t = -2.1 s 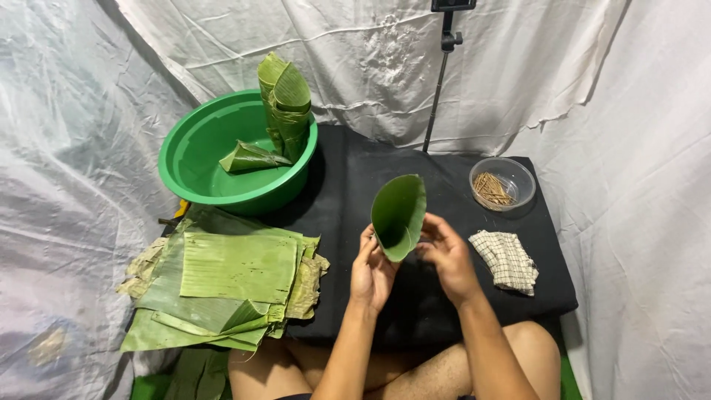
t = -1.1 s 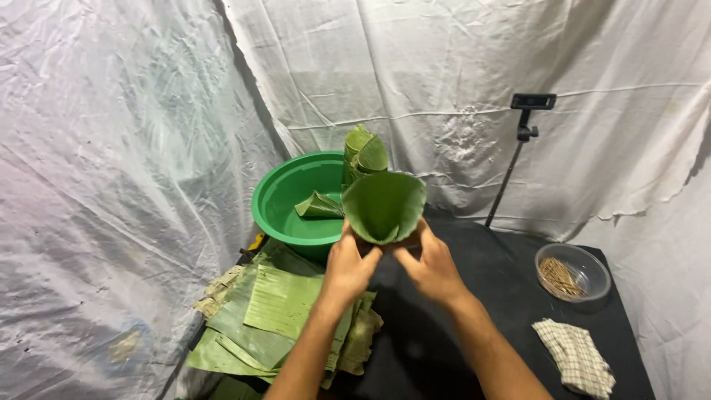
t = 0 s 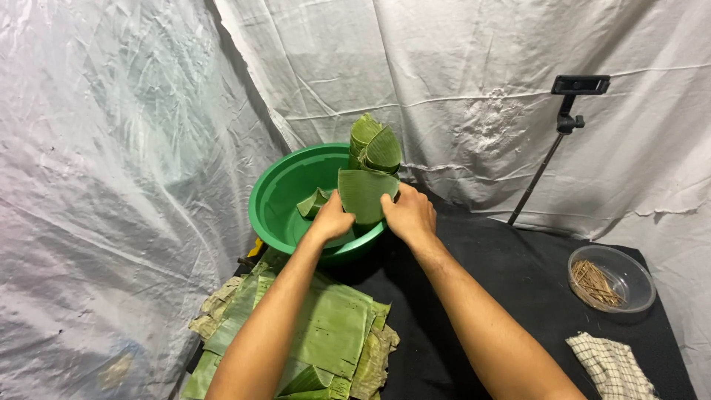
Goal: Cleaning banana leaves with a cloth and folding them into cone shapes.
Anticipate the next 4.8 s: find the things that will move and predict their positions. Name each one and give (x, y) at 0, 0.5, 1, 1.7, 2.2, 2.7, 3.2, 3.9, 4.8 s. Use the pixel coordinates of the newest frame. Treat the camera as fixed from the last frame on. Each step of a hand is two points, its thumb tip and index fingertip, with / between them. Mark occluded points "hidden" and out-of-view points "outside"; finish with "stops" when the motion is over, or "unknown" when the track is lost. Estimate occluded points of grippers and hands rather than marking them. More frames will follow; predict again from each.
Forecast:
wide banana leaf cone: (366, 196) (366, 200) (368, 200) (369, 210) stops
rectangular banana leaf piece: (319, 326) (319, 326) (319, 326) (298, 331) (323, 329) (460, 324) (496, 358) (518, 372) (517, 366)
white checkered cloth: (614, 370) (614, 370) (614, 370) (614, 370) (614, 370) (614, 370) (614, 370) (616, 375) (463, 324)
left hand: (355, 214)/(349, 197) (356, 220)/(351, 203) (335, 225)/(336, 201) (247, 317)/(239, 303) (271, 304)/(268, 301) (397, 308)/(391, 303) (444, 335)/(432, 329) (459, 383)/(452, 342) (452, 377)/(444, 338)
right hand: (385, 198)/(389, 200) (383, 195)/(399, 198) (394, 206)/(410, 212) (339, 326)/(348, 304) (365, 312)/(369, 302) (515, 310)/(510, 302) (555, 363)/(554, 338) outside/(639, 390) (471, 361)/(456, 330)

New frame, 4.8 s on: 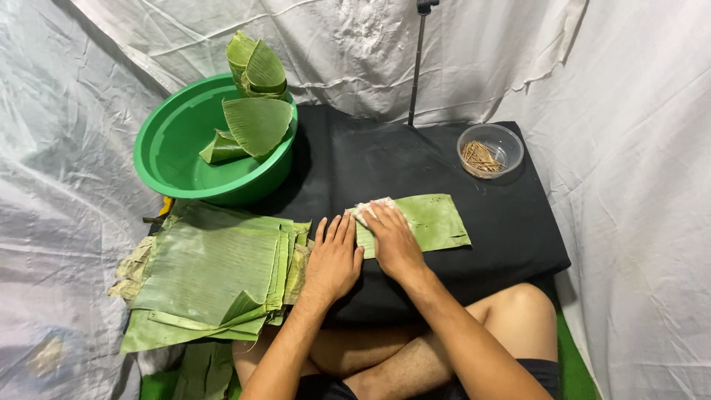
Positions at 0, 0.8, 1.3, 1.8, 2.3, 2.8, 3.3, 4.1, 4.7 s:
white checkered cloth: (380, 213) (465, 200) (361, 217) (404, 222) (470, 210) (380, 210) (390, 232) (489, 198) (382, 239)
right hand: (379, 234)/(362, 212) (470, 215)/(455, 198) (373, 235)/(353, 214) (407, 242)/(392, 220) (473, 226)/(458, 204) (391, 229)/(369, 207) (392, 252)/(380, 230) (498, 213)/(488, 193) (383, 261)/(372, 236)

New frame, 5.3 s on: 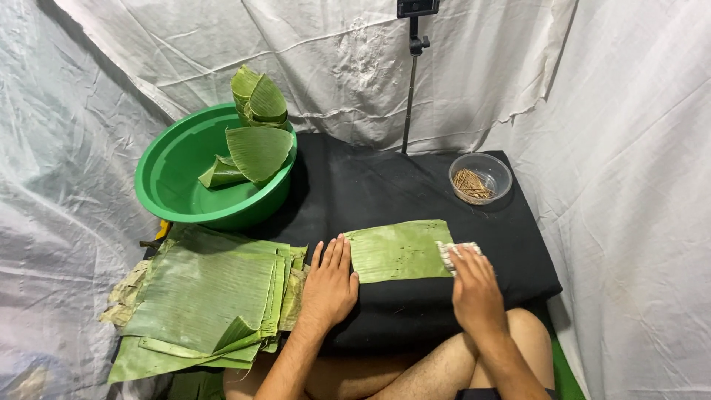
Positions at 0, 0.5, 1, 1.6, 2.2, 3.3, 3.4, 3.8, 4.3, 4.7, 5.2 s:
rectangular banana leaf piece: (400, 251) (399, 251) (404, 248) (400, 248) (401, 251) (399, 249) (399, 249) (400, 249) (402, 249) (404, 246) (398, 208)
white checkered cloth: (458, 256) (436, 231) (379, 260) (420, 261) (471, 234) (437, 225) (446, 226) (492, 225) (506, 242) stops
left hand: (355, 273)/(343, 241) (356, 276)/(346, 244) (354, 273)/(342, 242) (355, 271)/(342, 240) (355, 274)/(345, 243) (354, 274)/(343, 243) (355, 273)/(344, 242) (353, 273)/(344, 242) (347, 246)/(346, 225) (356, 242)/(346, 234) (343, 208)/(348, 199)
right hand: (461, 276)/(453, 252) (439, 253)/(425, 232) (380, 290)/(366, 264) (432, 288)/(416, 262) (487, 252)/(474, 233) (438, 244)/(426, 223) (445, 242)/(435, 222) (490, 241)/(489, 217) (460, 218)/(455, 214) (435, 226)/(433, 214) (443, 200)/(439, 189)

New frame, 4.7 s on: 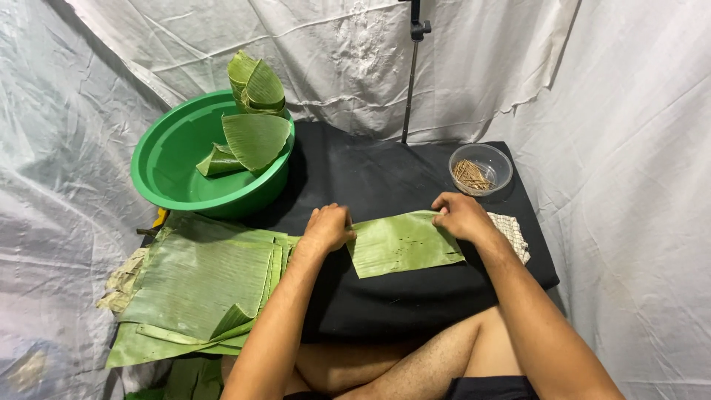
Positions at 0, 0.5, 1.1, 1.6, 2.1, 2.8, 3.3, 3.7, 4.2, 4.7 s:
rectangular banana leaf piece: (404, 242) (399, 204) (405, 245) (408, 244) (413, 240) (406, 242) (405, 242) (409, 240) (406, 242) (403, 243)
white checkered cloth: (509, 234) (509, 234) (509, 234) (504, 230) (363, 221) (433, 216) (401, 206) (375, 236) (442, 224) (400, 218)
left hand: (356, 237)/(346, 229) (343, 202)/(349, 194) (363, 280)/(362, 269) (358, 263)/(359, 244) (356, 261)/(355, 240) stops
right hand: (436, 222)/(434, 211) (445, 197)/(442, 185) (468, 265)/(451, 246) (515, 243)/(508, 224) (378, 235)/(360, 217) (435, 231)/(424, 212) (420, 218)/(403, 201) (384, 251)/(368, 232) (451, 237)/(439, 219) (419, 231)/(403, 213)

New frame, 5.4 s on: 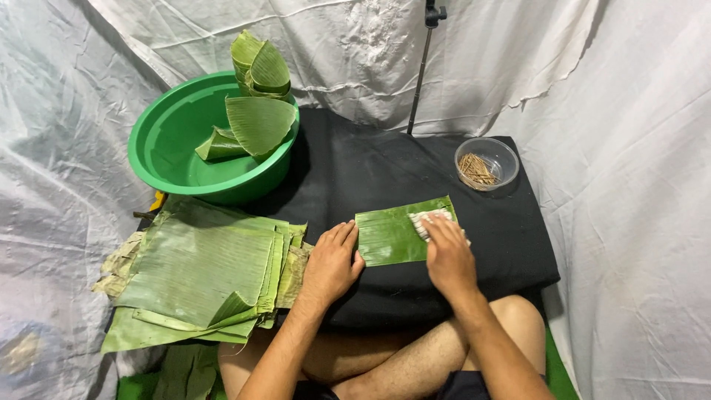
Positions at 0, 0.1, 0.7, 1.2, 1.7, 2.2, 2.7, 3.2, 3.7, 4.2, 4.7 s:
white checkered cloth: (432, 223) (448, 222) (427, 209) (383, 240) (461, 231) (426, 215) (382, 247) (448, 240) (504, 215) (528, 235) (528, 235)
left hand: (356, 254)/(354, 227) (356, 255)/(355, 227) (355, 256)/(355, 227) (355, 258)/(354, 227) (355, 258)/(354, 227) (352, 258)/(356, 227) (353, 259)/(356, 226) (352, 259)/(357, 228) (352, 256)/(357, 227) (352, 241)/(354, 220) (363, 230)/(359, 218)
right hand: (435, 241)/(422, 222) (448, 239)/(436, 219) (437, 226)/(420, 207) (388, 259)/(376, 240) (464, 246)/(453, 227) (436, 233)/(419, 208) (389, 268)/(373, 249) (450, 261)/(437, 244) (494, 236)/(490, 213) (472, 213)/(472, 203) (443, 215)/(447, 208)

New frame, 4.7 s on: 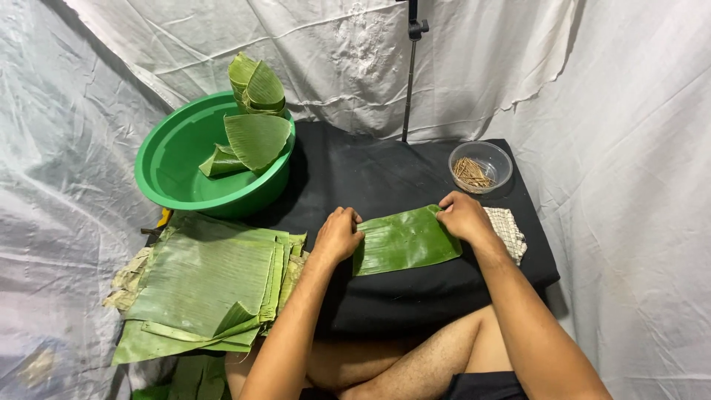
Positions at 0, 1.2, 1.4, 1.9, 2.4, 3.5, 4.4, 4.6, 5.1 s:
rectangular banana leaf piece: (407, 241) (405, 240) (404, 241) (401, 235) (391, 257) (399, 261) (390, 256) (390, 254) (397, 257)
left hand: (361, 236)/(357, 225) (360, 270)/(362, 261) (355, 264)/(348, 260) (360, 259)/(354, 266) (347, 222)/(346, 222) (376, 248)/(378, 226) (377, 240)/(380, 226) (377, 238)/(372, 215) (377, 241)/(381, 222)
right hand: (439, 219)/(443, 211) (462, 262)/(448, 257) (443, 227)/(429, 221) (357, 214)/(352, 210) (399, 201)/(396, 197) (432, 215)/(431, 209) (429, 213)/(428, 211) (406, 233)/(409, 217) (407, 234)/(409, 226)

